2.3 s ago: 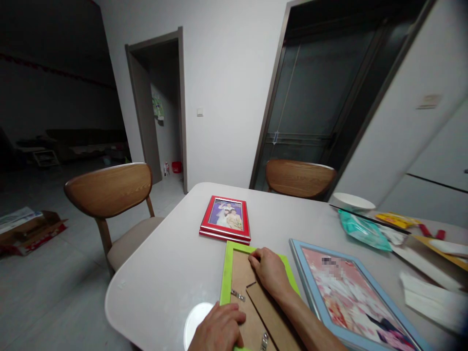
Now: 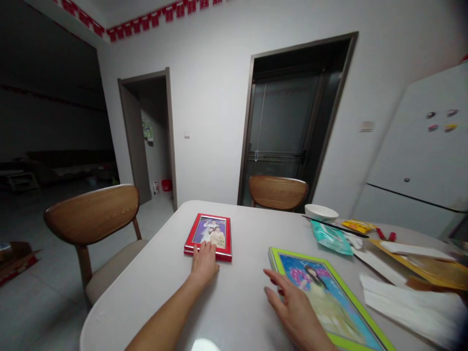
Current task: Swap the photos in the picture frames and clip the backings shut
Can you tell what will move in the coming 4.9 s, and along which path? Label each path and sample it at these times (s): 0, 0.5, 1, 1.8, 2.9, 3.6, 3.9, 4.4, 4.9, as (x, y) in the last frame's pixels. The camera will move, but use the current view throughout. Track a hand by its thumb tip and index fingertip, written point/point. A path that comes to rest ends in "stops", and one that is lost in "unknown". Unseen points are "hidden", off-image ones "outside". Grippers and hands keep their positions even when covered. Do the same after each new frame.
red picture frame: (210, 233) (225, 268) (239, 321) (234, 331) (234, 322) (234, 327) (233, 324) (236, 333) (239, 328)
brown backing board with stand: hidden hidden (222, 325) (223, 330) (215, 319) (212, 321) (215, 320) (202, 320) (163, 318)
purple wedding photo with beige insert: (211, 232) (225, 267) hidden hidden hidden hidden hidden (249, 287) (249, 287)
left hand: (219, 263)/(219, 247) (235, 294)/(233, 273) (213, 315)/(203, 283) (203, 334)/(205, 293) (201, 335)/(204, 297) (202, 334)/(205, 297) (202, 333)/(205, 296) (202, 305)/(205, 303) (150, 300)/(148, 304)
right hand: (271, 285)/(267, 270) (245, 274)/(247, 256) (216, 345)/(204, 322) (259, 313)/(252, 315) (234, 290)/(231, 286) outside (237, 343)/(233, 319) (234, 321)/(227, 301) (266, 330)/(261, 302)

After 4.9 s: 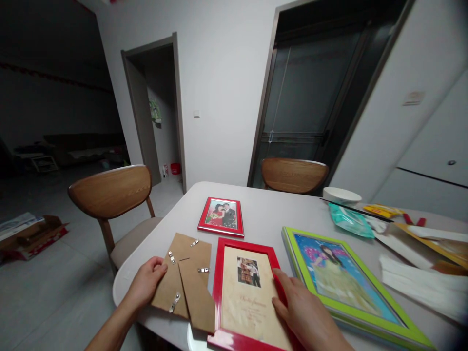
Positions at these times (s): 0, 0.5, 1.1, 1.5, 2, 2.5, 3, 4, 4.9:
red picture frame: (252, 292) (259, 289) (256, 283) (249, 287) stops
brown backing board with stand: (186, 278) (173, 272) (173, 272) (173, 272) (173, 272) (173, 272) (173, 272) (173, 272) (165, 269)
purple wedding photo with beige insert: (252, 292) (259, 288) (233, 254) (216, 279) (218, 279) (214, 263) (262, 287) (248, 286) (247, 288)
left hand: (170, 265)/(167, 268) (224, 308)/(224, 274) (230, 288)/(231, 256) (185, 294)/(183, 267) (205, 315)/(212, 278) (209, 266)/(210, 251) (201, 296)/(200, 270) (229, 345)/(223, 297) (169, 302)/(168, 269)
right hand: (279, 296)/(274, 273) (284, 276)/(284, 254) (278, 270)/(280, 248) (280, 290)/(272, 278) (239, 278)/(240, 255) (243, 263)/(244, 251) (276, 273)/(268, 252) (259, 265)/(264, 263) (192, 310)/(182, 270)

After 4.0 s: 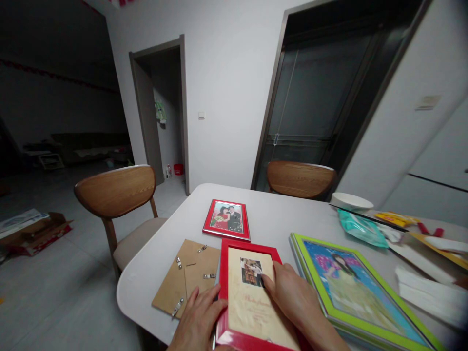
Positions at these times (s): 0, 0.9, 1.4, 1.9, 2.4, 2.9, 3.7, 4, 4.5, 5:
brown backing board with stand: (189, 277) (181, 273) (251, 296) (254, 293) (252, 295) (254, 294) (255, 295) (253, 294) (255, 294) (251, 295)
purple wedding photo with beige insert: (257, 293) (356, 283) stops
left hand: outside/(231, 305) (175, 307)/(174, 272) outside/(245, 287) (253, 345)/(248, 301) outside/(247, 329) outside/(242, 339) outside/(241, 339) stops
right hand: (268, 272)/(272, 270) (200, 318)/(190, 275) unknown

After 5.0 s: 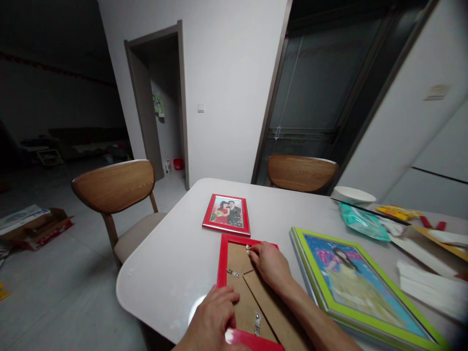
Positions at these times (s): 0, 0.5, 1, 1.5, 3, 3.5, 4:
red picture frame: (252, 290) (254, 288) (255, 281) (337, 277) (358, 280) stops
red picture frame: (227, 214) (227, 214) (227, 214) (227, 214) (229, 216) (236, 267) (228, 279)
brown backing board with stand: (251, 289) (252, 287) (255, 281) (334, 274) hidden hidden hidden
photo of couple in red dress and dark suit: (227, 213) (227, 213) (227, 213) (227, 213) (229, 214) (237, 264) (227, 273)
left hand: outside/(238, 331) outside/(239, 331) (253, 345)/(235, 325) unknown
right hand: (253, 250)/(251, 256) (248, 243)/(251, 246) (296, 262)/(286, 256) (334, 282)/(311, 279) (262, 274)/(260, 258) (270, 265)/(270, 250) (282, 265)/(279, 250)

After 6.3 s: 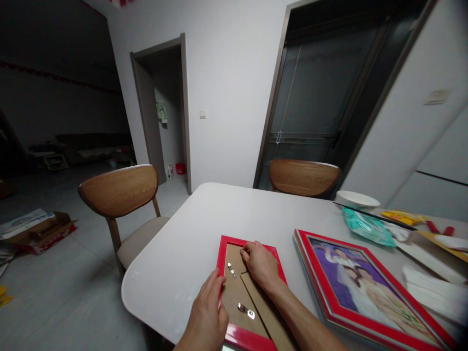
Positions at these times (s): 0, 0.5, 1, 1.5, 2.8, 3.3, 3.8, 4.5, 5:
red picture frame: (252, 290) (251, 289) (249, 290) (255, 301) (253, 292) (249, 302) (251, 302) (233, 325) (233, 325)
brown backing board with stand: (249, 290) (251, 289) (247, 287) (238, 280) (175, 272) (170, 274) stops
photo of couple in red dress and dark suit: hidden hidden hidden (265, 257) (265, 257) (249, 298) (222, 266) (207, 308) (238, 314)
left hand: (217, 307)/(224, 278) (214, 303)/(222, 276) (214, 308)/(221, 276) (220, 280)/(221, 263) (157, 269)/(159, 254) outside/(256, 303) (219, 298)/(223, 262) (194, 313)/(194, 285) (209, 331)/(219, 314)
right hand: (243, 250)/(243, 253) (273, 284)/(267, 286) (251, 301)/(250, 278) (250, 289)/(245, 270) (284, 296)/(280, 275) (280, 294)/(268, 285) (276, 293)/(273, 290) (258, 312)/(255, 291) unknown

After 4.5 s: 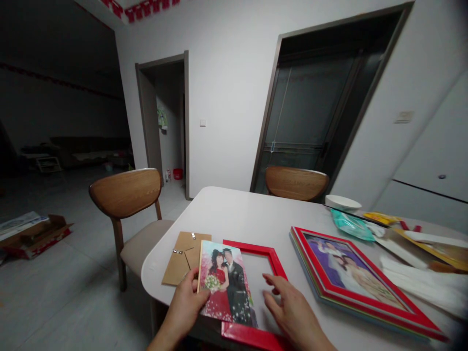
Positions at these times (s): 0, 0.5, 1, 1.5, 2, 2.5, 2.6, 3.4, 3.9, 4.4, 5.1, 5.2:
red picture frame: (257, 289) (257, 289) (257, 289) (253, 287) (251, 287) (249, 286) (249, 291) (249, 291) (249, 291) (244, 285) stops
brown backing board with stand: (187, 259) (187, 259) (187, 259) (187, 259) (187, 259) (187, 259) (187, 259) (219, 256) (251, 290) (243, 284) stops
photo of couple in red dress and dark suit: (226, 284) (257, 277) (268, 281) (261, 287) (255, 286) (250, 286) (248, 287) (248, 287) hidden hidden hidden hidden
left hand: (214, 289)/(210, 270) (235, 292)/(239, 284) (265, 325)/(262, 304) outside/(247, 306) outside/(246, 328) outside/(244, 332) (222, 331)/(227, 306) (208, 285)/(204, 252) outside/(244, 290) (235, 333)/(240, 323) (233, 339)/(235, 317) (232, 342)/(234, 320)

